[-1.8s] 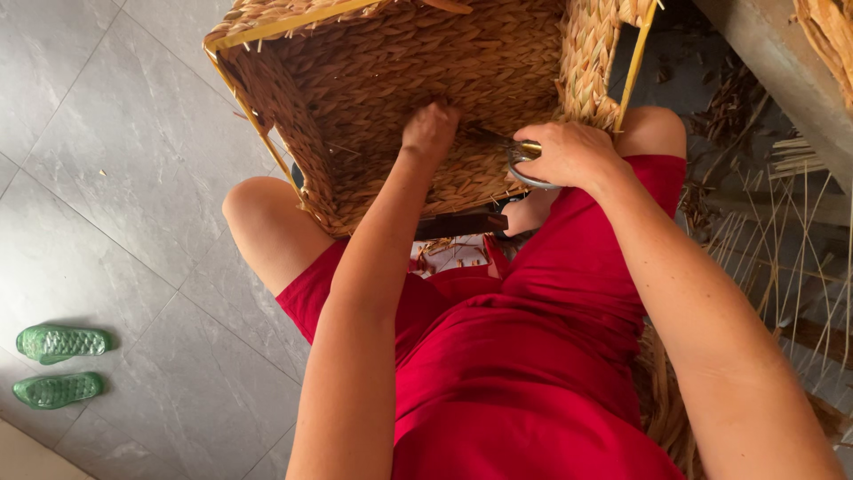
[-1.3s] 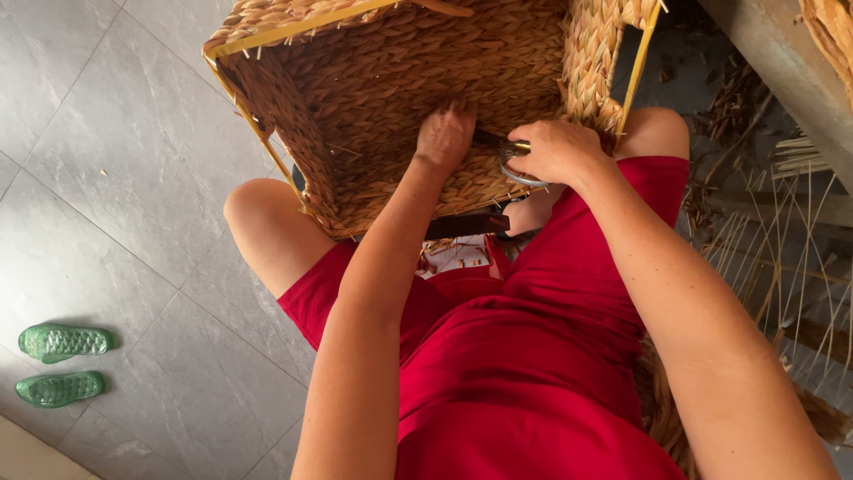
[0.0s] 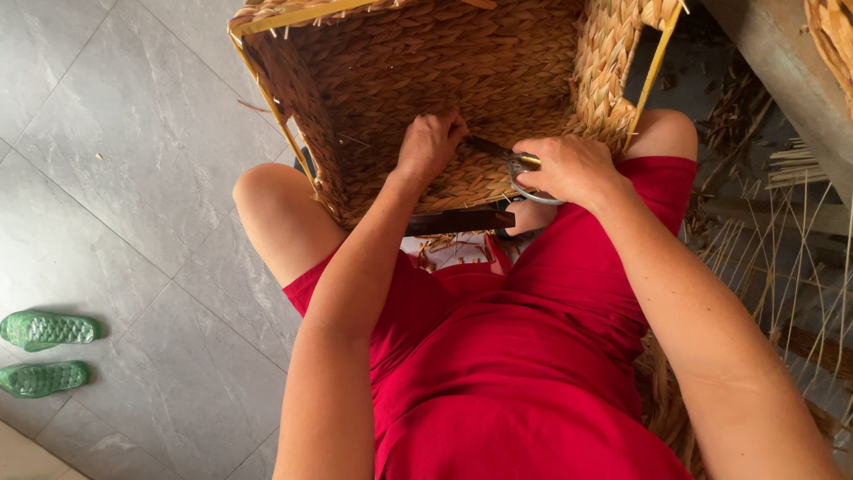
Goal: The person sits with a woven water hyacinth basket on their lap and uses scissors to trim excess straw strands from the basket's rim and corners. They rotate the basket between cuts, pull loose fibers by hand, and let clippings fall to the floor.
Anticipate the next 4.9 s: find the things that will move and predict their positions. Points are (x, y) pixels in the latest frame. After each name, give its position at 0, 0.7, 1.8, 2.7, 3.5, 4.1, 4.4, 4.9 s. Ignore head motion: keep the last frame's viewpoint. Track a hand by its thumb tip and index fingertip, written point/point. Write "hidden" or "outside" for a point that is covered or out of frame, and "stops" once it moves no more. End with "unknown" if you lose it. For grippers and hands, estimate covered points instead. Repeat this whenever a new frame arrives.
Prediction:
woven water hyacinth basket: (450, 93) (451, 96) (456, 94) (453, 96) (456, 93) (461, 92) (466, 90) (471, 92)
metal scissors: (517, 160) (564, 191) (509, 186) (568, 213) (519, 214) (524, 214) (499, 204) (489, 206)
left hand: (466, 127)/(460, 125) (470, 154)/(467, 147) (463, 151)/(458, 149) (484, 178)/(479, 170) (471, 171)/(468, 164) (448, 181)/(448, 171) (437, 174)/(433, 162) (428, 149)/(426, 145)
right hand: (521, 182)/(517, 150) (573, 217)/(571, 180) (518, 210)/(513, 176) (572, 248)/(577, 201) (536, 240)/(527, 205) (537, 254)/(530, 203) (508, 242)/(505, 195) (506, 230)/(494, 196)

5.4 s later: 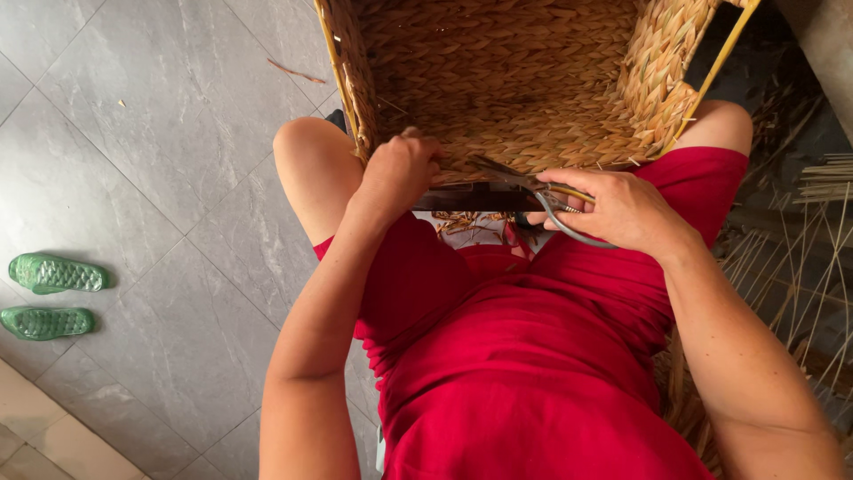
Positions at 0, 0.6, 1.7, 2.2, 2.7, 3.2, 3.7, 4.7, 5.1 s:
metal scissors: (536, 187) (508, 185) (507, 156) (512, 158) (524, 148) (511, 153) (501, 163) (496, 155) (485, 145)
left hand: (435, 159)/(438, 151) (443, 154)/(439, 151) (443, 118)/(443, 119) (448, 116)/(443, 118) (425, 82)/(422, 76) (431, 120)/(436, 120) (413, 139)/(414, 136) (407, 125)/(411, 117) (412, 110)/(413, 102)
right hand: (554, 219)/(545, 175) (527, 211)/(509, 174) (524, 174)/(508, 145) (525, 178)/(511, 147) (532, 170)/(524, 142) (524, 182)/(513, 142) (517, 192)/(501, 153) (514, 181)/(503, 143) (495, 173)/(487, 131)

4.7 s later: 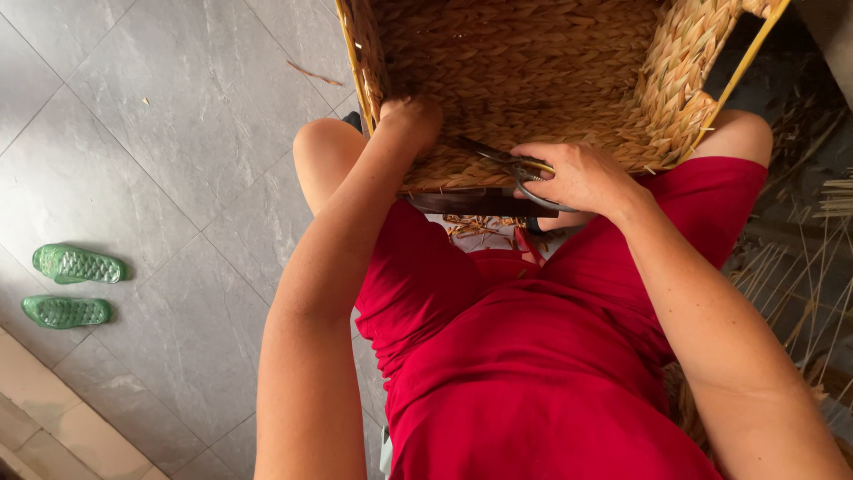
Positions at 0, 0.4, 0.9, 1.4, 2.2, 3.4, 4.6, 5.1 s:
woven water hyacinth basket: (540, 69) (541, 71) (544, 72) (541, 71) (523, 73) (516, 68) (503, 79) (509, 72)
metal scissors: (510, 161) (500, 151) (467, 147) (519, 135) (590, 135) (695, 174) (661, 121) (676, 117)
left hand: (423, 129)/(427, 121) (428, 115)/(429, 107) (430, 113)/(429, 104) (428, 94)/(427, 89) (480, 104)/(449, 104) (508, 141)/(513, 133) (619, 88)/(628, 80) (607, 98)/(611, 83)
right hand: (528, 187)/(518, 149) (509, 179)/(502, 137) (469, 171)/(467, 138) (519, 151)/(518, 126) (578, 164)/(599, 123) (695, 207)/(687, 170) (675, 162)/(678, 139) (657, 162)/(659, 156)

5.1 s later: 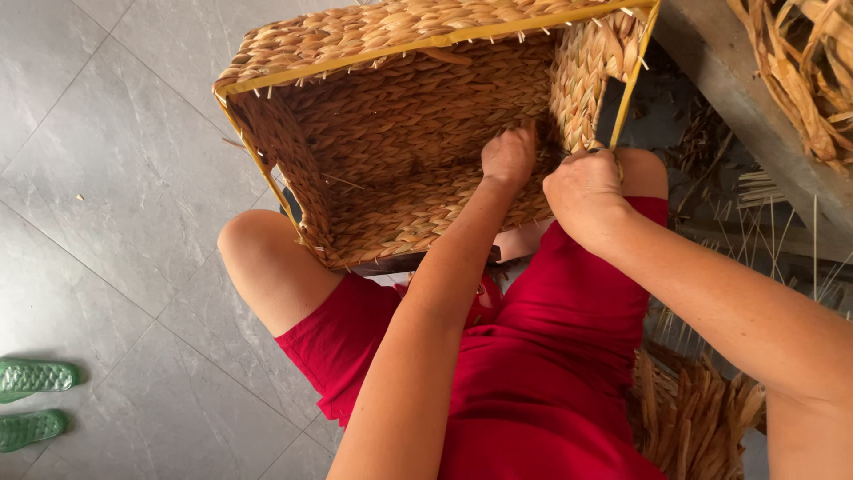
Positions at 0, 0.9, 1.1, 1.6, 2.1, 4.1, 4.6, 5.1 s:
woven water hyacinth basket: (433, 127) (422, 119) (423, 124) (427, 122) (427, 122) hidden (461, 134) (450, 132)
metal scissors: (589, 149) hidden hidden (553, 154) (637, 180) (560, 277) (572, 274) (588, 270)
left hand: (528, 137)/(529, 123) (530, 128)/(521, 126) (528, 129)/(522, 129) (517, 125)/(511, 126) (297, 200)/(261, 174) unknown
right hand: (582, 191)/(583, 185) (568, 177)/(575, 159) (568, 177)/(573, 156) (582, 183)/(572, 152) (606, 199)/(615, 178) (550, 311)/(570, 266) (568, 314)/(582, 268) (588, 313)/(595, 259)

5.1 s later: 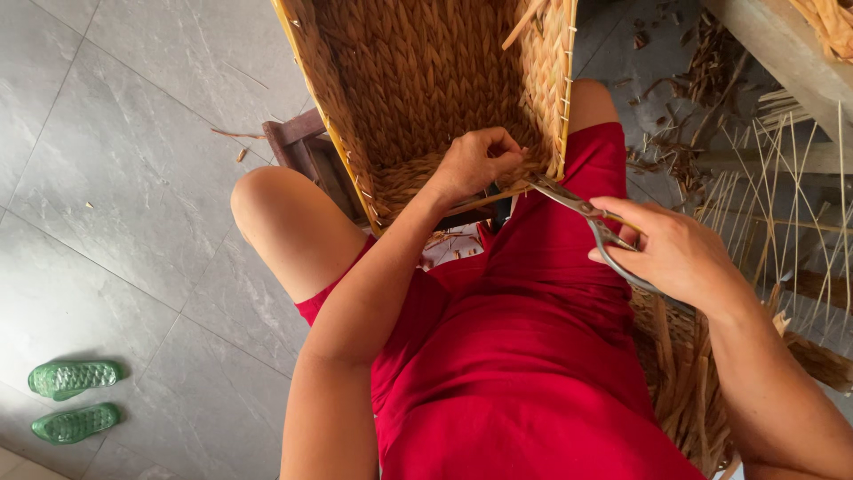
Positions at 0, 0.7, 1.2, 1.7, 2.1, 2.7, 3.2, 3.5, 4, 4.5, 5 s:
metal scissors: (590, 213) (555, 203) (617, 192) (591, 192) (591, 194) (613, 193) (590, 184) (591, 179) (591, 179) (602, 173) (614, 170)
left hand: (516, 160)/(513, 155) (510, 158)/(507, 151) (528, 174)/(528, 162) (534, 160)/(527, 158) (523, 128)/(518, 128) (508, 141)/(512, 132) (519, 139)/(512, 131) (524, 147)/(516, 139) (514, 139)/(516, 134) (512, 143)/(509, 138) (491, 154)/(507, 148)
right hand: (594, 257)/(597, 201) (569, 235)/(561, 192) (634, 241)/(630, 179) (608, 235)/(604, 181) (611, 228)/(600, 179) (632, 254)/(627, 181) (607, 238)/(606, 171) (603, 232)/(608, 168) (602, 230)/(606, 168) (623, 210)/(621, 155) (630, 205)/(633, 156)

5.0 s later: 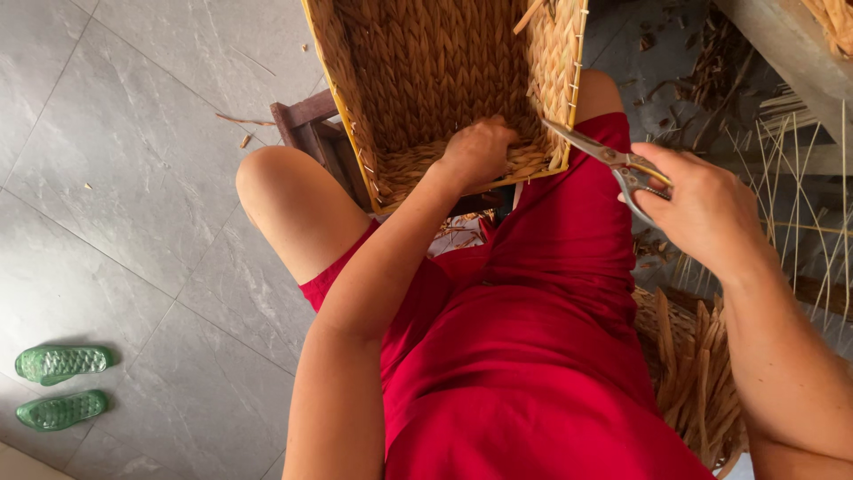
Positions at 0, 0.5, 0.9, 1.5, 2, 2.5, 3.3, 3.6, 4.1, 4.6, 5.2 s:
metal scissors: (620, 161) (627, 156) (612, 142) (626, 111) (590, 150) (545, 176) (545, 163) (524, 177) (502, 175) (536, 175) (543, 177)
left hand: (496, 147)/(512, 142) (540, 115)/(536, 105) (540, 117)/(537, 112) (538, 120)/(535, 113) (435, 103)/(448, 99) (458, 143)/(456, 145) (435, 144)/(442, 141) (440, 149)/(441, 150) (442, 145)/(446, 144) (403, 80)/(406, 76) (443, 181)/(436, 180)
right hand: (635, 196)/(639, 148) (650, 206)/(648, 144) (640, 194)/(636, 130) (594, 159)/(595, 135) (604, 196)/(601, 149) (568, 214)/(556, 166) (557, 211)/(555, 156) (535, 224)/(534, 165) (512, 200)/(502, 170) (551, 210)/(549, 169) (559, 207)/(552, 172)

